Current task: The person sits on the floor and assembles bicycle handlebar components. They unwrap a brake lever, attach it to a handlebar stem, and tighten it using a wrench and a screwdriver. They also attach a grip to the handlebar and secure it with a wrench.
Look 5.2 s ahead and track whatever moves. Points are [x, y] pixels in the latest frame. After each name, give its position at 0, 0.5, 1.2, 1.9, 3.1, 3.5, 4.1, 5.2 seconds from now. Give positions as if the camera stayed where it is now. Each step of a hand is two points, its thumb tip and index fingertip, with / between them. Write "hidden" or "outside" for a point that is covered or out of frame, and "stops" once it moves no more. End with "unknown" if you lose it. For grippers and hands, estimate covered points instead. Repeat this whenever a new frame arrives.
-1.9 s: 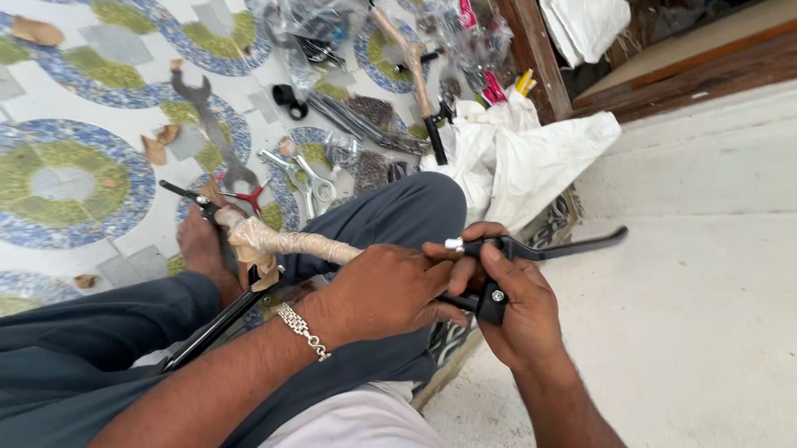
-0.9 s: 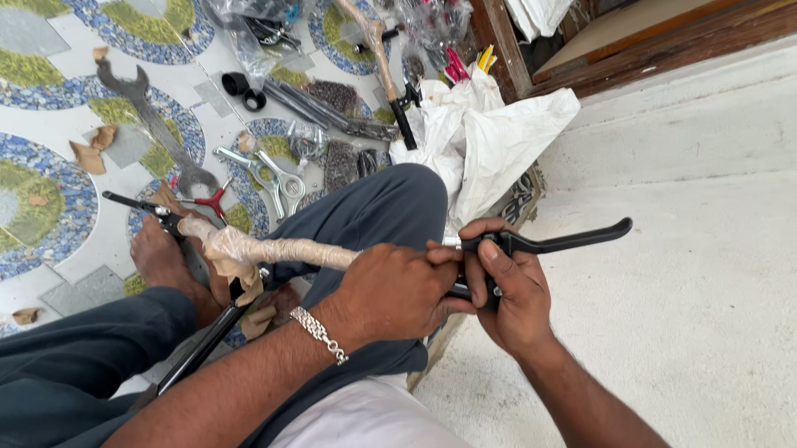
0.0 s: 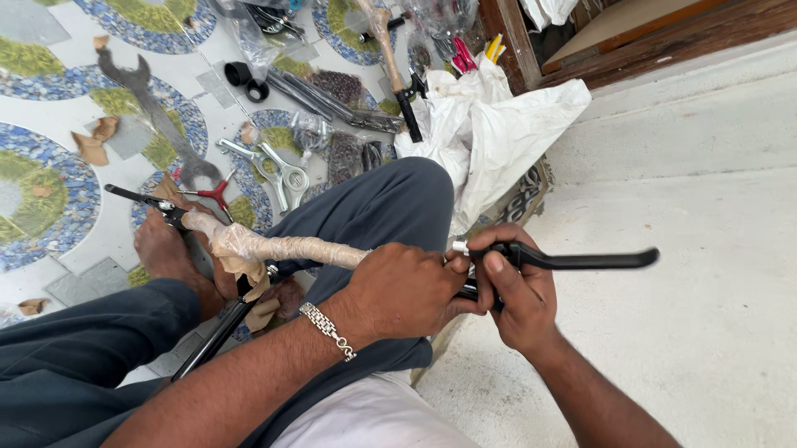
paper-wrapped handlebar with black stem: [244, 244] [238, 247] [105, 102] outside [85, 150] [69, 109] [49, 112] [78, 135]
black brake lever: [529, 256] [497, 242] outside outside outside outside outside [54, 4]
large open-ended steel wrench: [159, 119] [159, 119] [167, 112] [171, 107] outside outside outside [39, 39]
left hand: [476, 308]/[447, 268] [471, 310]/[440, 278] [164, 101]/[101, 89] outside [168, 103]/[105, 45] [150, 102]/[115, 70] [115, 97]/[98, 77] [120, 108]/[103, 90]
right hand: [496, 256]/[476, 246] [468, 243]/[452, 211] [182, 108]/[196, 82] [192, 154]/[204, 140] [344, 25]/outside [284, 26]/outside [233, 53]/[192, 3] [216, 114]/[97, 44]

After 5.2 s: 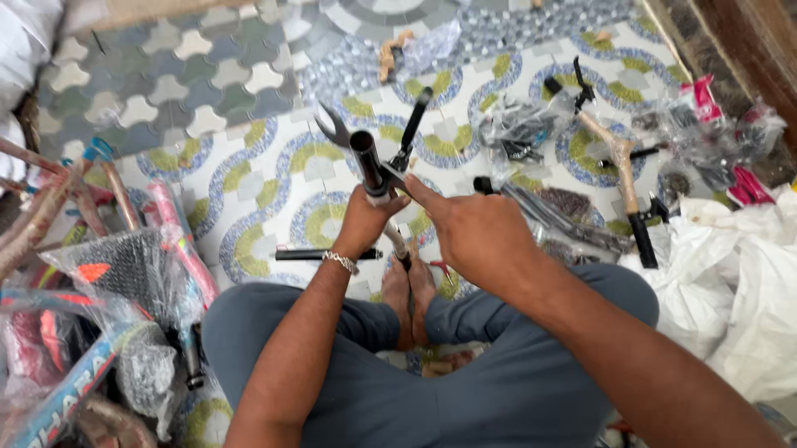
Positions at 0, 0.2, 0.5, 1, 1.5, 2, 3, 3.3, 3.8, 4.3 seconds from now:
paper-wrapped handlebar with black stem: [384, 212] [383, 214] [379, 218] [366, 204] [369, 175] [378, 205] [384, 200] stops
black brake lever: [403, 152] [402, 152] [395, 159] [375, 163] [353, 170] [366, 186] [356, 182] [353, 181] [351, 176] [359, 165]
large open-ended steel wrench: [392, 172] [406, 100] [386, 121] [537, 115] [430, 206] stops
left hand: [407, 202]/[404, 192] [407, 202]/[405, 191] [403, 204]/[400, 195] [377, 182]/[368, 170] [360, 182]/[353, 167] [381, 204]/[379, 178] [365, 187]/[344, 179] [363, 189]/[330, 171] [358, 189]/[328, 177] [365, 180]/[338, 167]
right hand: [447, 214]/[411, 175] [452, 205]/[420, 165] [449, 201]/[434, 177] [517, 158]/[515, 149] [433, 232]/[440, 227] [383, 252]/[379, 215] [362, 222]/[378, 204] [361, 220]/[378, 200] [367, 215]/[383, 194] [368, 217]/[382, 199]

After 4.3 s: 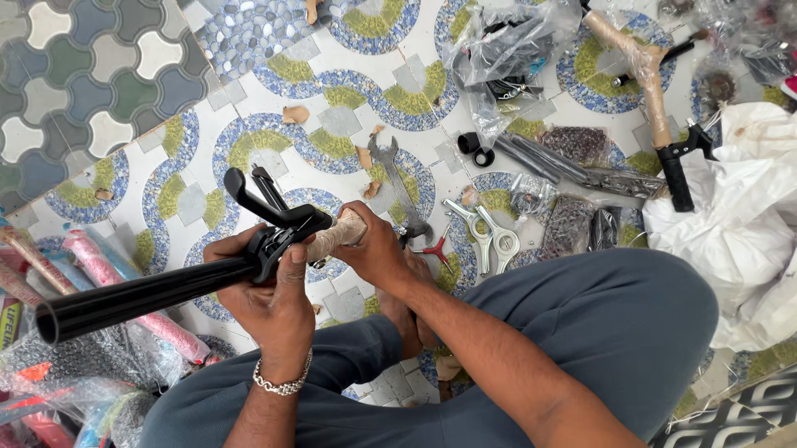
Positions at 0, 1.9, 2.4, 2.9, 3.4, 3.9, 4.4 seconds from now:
paper-wrapped handlebar with black stem: [344, 230] hidden hidden [328, 241] [300, 425] outside outside
black brake lever: [280, 224] hidden hidden [239, 228] [177, 313] [185, 369] [219, 344]
black rubber handlebar grip: hidden [705, 264] [620, 223] [660, 195] [704, 224] [551, 303] [540, 395]
black rubber handlebar grip: hidden [686, 262] [605, 222] [638, 193] [604, 198] [485, 283] [473, 357]
clear plastic grip bag: hidden [696, 263] [613, 222] [650, 194] [656, 208] [520, 295] [529, 368]
right hand: [327, 247]/[338, 219] outside [598, 236]/[638, 237] [628, 214]/[637, 206] [603, 223]/[607, 169] [599, 294]/[478, 233] [523, 323]/[448, 261]

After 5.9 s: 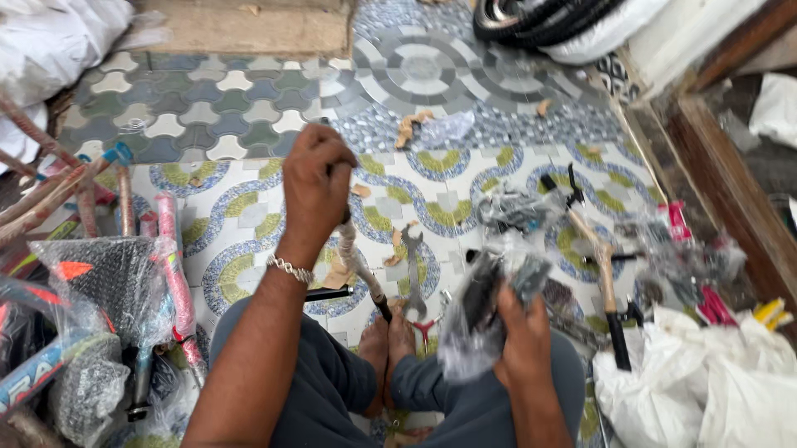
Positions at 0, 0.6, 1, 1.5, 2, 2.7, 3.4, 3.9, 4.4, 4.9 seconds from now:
paper-wrapped handlebar with black stem: [345, 243] [396, 274] [392, 267] [394, 266] [394, 263] [386, 260] [375, 252] [376, 250] [399, 268] [389, 272]
black brake lever: hidden [414, 168] [406, 170] [400, 170] [417, 170] [404, 159] [392, 152] [392, 157] [454, 216] [459, 233]
black rubber handlebar grip: [517, 289] [499, 260] [480, 250] [475, 260] [474, 281] [517, 263] [510, 296] [537, 291] [560, 307] [580, 295]
black rubber handlebar grip: [479, 289] [452, 253] [444, 282] [451, 259] [451, 288] [490, 277] [491, 301] hidden hidden hidden
clear plastic grip bag: [488, 305] [485, 254] [459, 265] [451, 279] [461, 298] [463, 234] [456, 304] [456, 304] [456, 304] hidden
left hand: [338, 164]/[345, 161] [467, 283]/[473, 205] [455, 231]/[452, 217] [439, 219]/[441, 211] [463, 245]/[476, 222] [448, 230]/[449, 212] [413, 201]/[420, 191] [392, 205]/[407, 210] [477, 267]/[500, 262] [503, 290]/[517, 277]
right hand: [499, 299]/[500, 290] [483, 257]/[493, 243] [469, 248]/[469, 237] [430, 284]/[448, 271] [446, 312]/[452, 285] [459, 283]/[513, 232] [491, 295]/[496, 311] [533, 277]/[520, 287] [548, 315]/[551, 275] [559, 326]/[569, 272]

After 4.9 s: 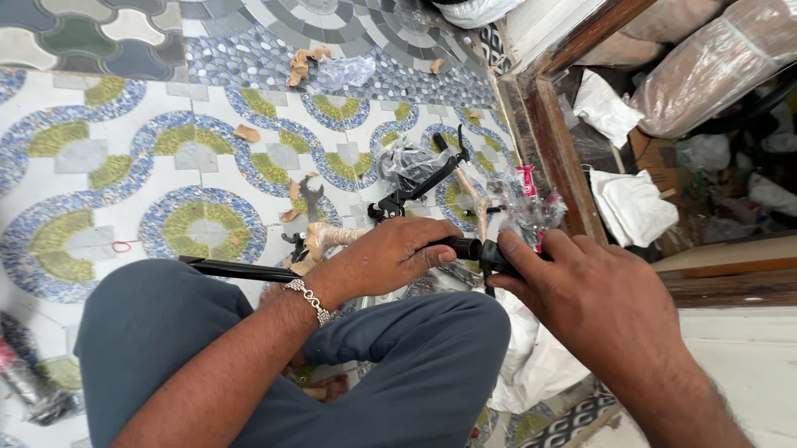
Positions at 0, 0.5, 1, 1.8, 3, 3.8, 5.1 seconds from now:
paper-wrapped handlebar with black stem: [324, 236] [313, 235] [318, 230] [328, 219] [389, 202] [374, 261] [353, 255]
black brake lever: [405, 195] [405, 195] [410, 194] [379, 173] [399, 146] [454, 208] [422, 202]
large open-ended steel wrench: [311, 205] [311, 205] [311, 205] [311, 205] [351, 256] hidden hidden
black rubber handlebar grip: [523, 259] [516, 257] [533, 254] [465, 208] [355, 168] [427, 185] [408, 189]
left hand: [453, 256]/[455, 241] [458, 263]/[460, 246] [472, 264]/[471, 243] [433, 225]/[438, 180] [397, 188]/[381, 177] [446, 220]/[423, 224] [413, 222]/[381, 197]
right hand: [502, 287]/[510, 238] [492, 277]/[516, 248] [505, 281]/[547, 257] [463, 211]/[482, 204] [357, 275]/[367, 263] [606, 283]/[606, 250] [538, 297]/[535, 260]

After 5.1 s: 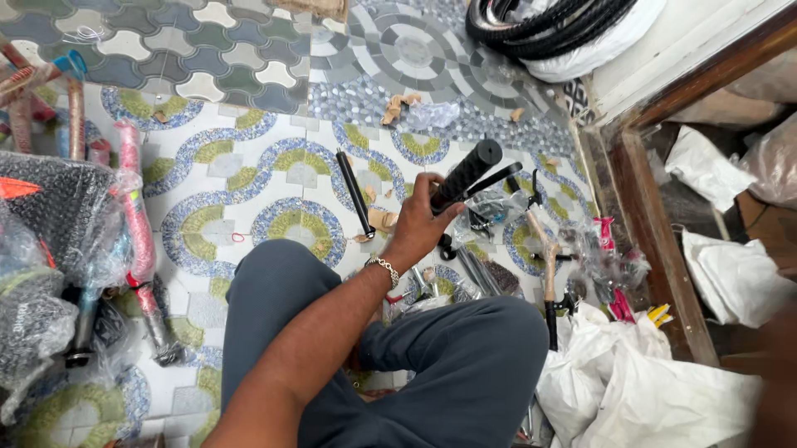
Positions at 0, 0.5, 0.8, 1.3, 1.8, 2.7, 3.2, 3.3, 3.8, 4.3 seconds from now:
paper-wrapped handlebar with black stem: [405, 230] [404, 231] [399, 221] [405, 217] [401, 213] [421, 196] [436, 208] [446, 212] [469, 239] [416, 253]
black brake lever: [476, 189] [508, 192] [500, 173] [511, 167] [488, 159] [344, 106] [339, 127] [350, 130] hidden hidden
large open-ended steel wrench: hidden hidden [725, 218] [517, 185] [522, 189] [430, 296] [439, 312] [439, 312] [439, 312] hidden
black rubber handlebar grip: [464, 175] [477, 197] [467, 186] [466, 186] [451, 172] [254, 99] [277, 141] [289, 147] hidden hidden
left hand: [465, 206]/[439, 181] [471, 221]/[449, 202] [464, 207]/[442, 189] [466, 201]/[445, 184] [463, 191]/[438, 177] [322, 114]/[334, 128] [313, 136]/[340, 152] [325, 143]/[353, 158] [452, 254]/[433, 267] [459, 267]/[463, 210]
right hand: [578, 271]/[579, 237] [560, 284]/[561, 238] [598, 259]/[605, 238] [548, 271]/[551, 209] [527, 261]/[545, 211] [459, 273]/[448, 273] [584, 319]/[559, 294] [629, 333]/[583, 317] [615, 257]/[580, 283] [425, 227]/[427, 220]

